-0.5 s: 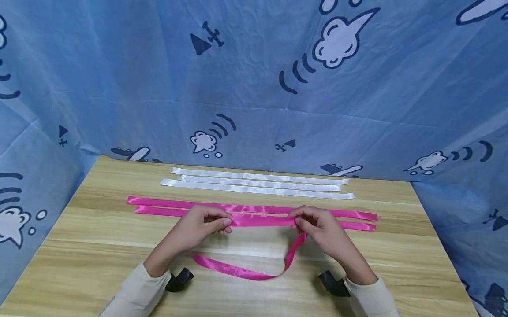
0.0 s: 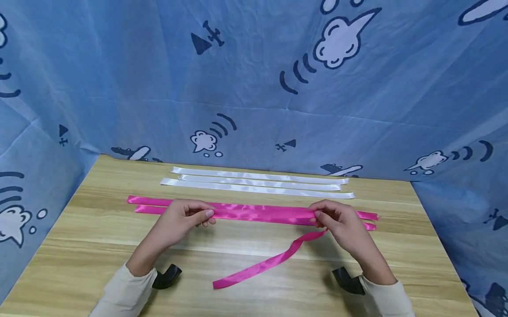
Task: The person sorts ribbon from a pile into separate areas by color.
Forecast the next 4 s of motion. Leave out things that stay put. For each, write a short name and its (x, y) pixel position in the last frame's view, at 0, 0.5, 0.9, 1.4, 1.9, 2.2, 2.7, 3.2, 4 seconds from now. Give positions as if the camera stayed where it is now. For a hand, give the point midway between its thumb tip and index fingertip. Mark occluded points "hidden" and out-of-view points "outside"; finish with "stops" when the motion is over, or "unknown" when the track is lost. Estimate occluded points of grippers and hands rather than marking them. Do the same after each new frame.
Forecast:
pink satin ribbon: (264, 214) (261, 212) (255, 209) (250, 209) (249, 211) (249, 212) (249, 215) (250, 219) (250, 224)
left hand: (224, 214) (204, 208) (184, 202) (159, 199) (142, 202) (137, 203) (137, 207) (139, 210) (145, 215)
right hand: (320, 212) (333, 211) (344, 212) (360, 211) (373, 214) (378, 215) (380, 220) (380, 223) (374, 230)

